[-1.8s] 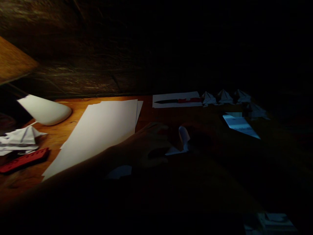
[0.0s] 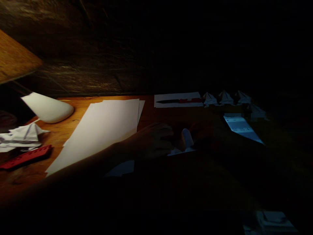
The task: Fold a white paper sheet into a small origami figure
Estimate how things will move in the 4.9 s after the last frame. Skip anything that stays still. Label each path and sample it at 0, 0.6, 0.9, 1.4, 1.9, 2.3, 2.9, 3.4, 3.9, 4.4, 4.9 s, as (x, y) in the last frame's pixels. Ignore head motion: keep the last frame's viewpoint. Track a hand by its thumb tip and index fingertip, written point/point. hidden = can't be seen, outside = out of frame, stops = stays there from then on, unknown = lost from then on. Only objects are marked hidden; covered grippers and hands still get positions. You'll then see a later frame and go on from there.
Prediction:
partly folded white paper: (183, 148) (183, 147) (183, 147) (182, 147) (181, 148) (179, 147) (179, 148) (177, 149) (176, 150) (177, 149) (179, 145)
left hand: (170, 151)/(172, 150) (170, 151)/(172, 152) (168, 154)/(172, 156) (171, 149)/(171, 153) (171, 150)/(169, 153) (170, 149)/(168, 152) (170, 150)/(170, 152) (170, 150)/(169, 152) (169, 150)/(173, 147) (173, 155)/(186, 151) (185, 146)/(177, 143)
right hand: (194, 147)/(185, 149) (196, 150)/(188, 150) (198, 150)/(189, 151) (191, 145)/(190, 150) (187, 134)/(180, 132) (187, 141)/(178, 139) (186, 145)/(180, 140) (186, 145)/(175, 143) (184, 147)/(177, 145) (188, 145)/(177, 143) (185, 150)/(177, 143)

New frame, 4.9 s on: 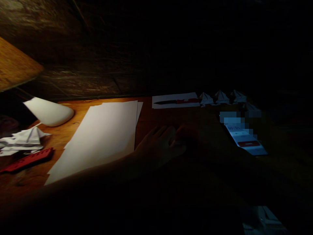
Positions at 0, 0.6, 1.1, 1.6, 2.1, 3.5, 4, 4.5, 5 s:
left hand: (182, 146)/(174, 142) (182, 144)/(180, 145) (178, 151)/(179, 147) (176, 154)/(181, 147) (175, 157)/(180, 146) (170, 157)/(181, 151) (170, 158)/(186, 149) (172, 168)/(187, 149) (172, 169)/(187, 150)
right hand: (182, 149)/(175, 142) (178, 147)/(177, 145) (182, 147)/(174, 144) (182, 148)/(174, 143) (185, 147)/(175, 141) (189, 149)/(186, 143) (194, 142)/(187, 142) (193, 148)/(188, 143) (193, 147)/(189, 142)

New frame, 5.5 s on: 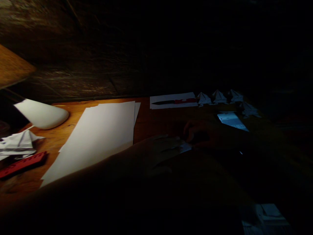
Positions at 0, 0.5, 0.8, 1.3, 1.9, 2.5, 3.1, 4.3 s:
right hand: (193, 149)/(190, 144) (188, 146)/(188, 141) (185, 143)/(188, 141) (186, 144)/(188, 142) (187, 144)/(189, 143) (187, 144)/(189, 143) (188, 145)/(190, 144) (190, 145)/(187, 142)

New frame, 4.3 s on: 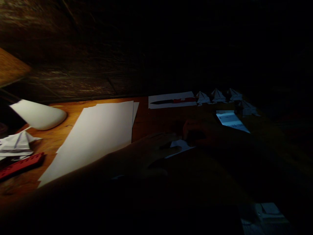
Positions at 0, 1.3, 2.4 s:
right hand: (189, 145)/(186, 142) (189, 145)/(186, 145) (194, 147)/(197, 149)

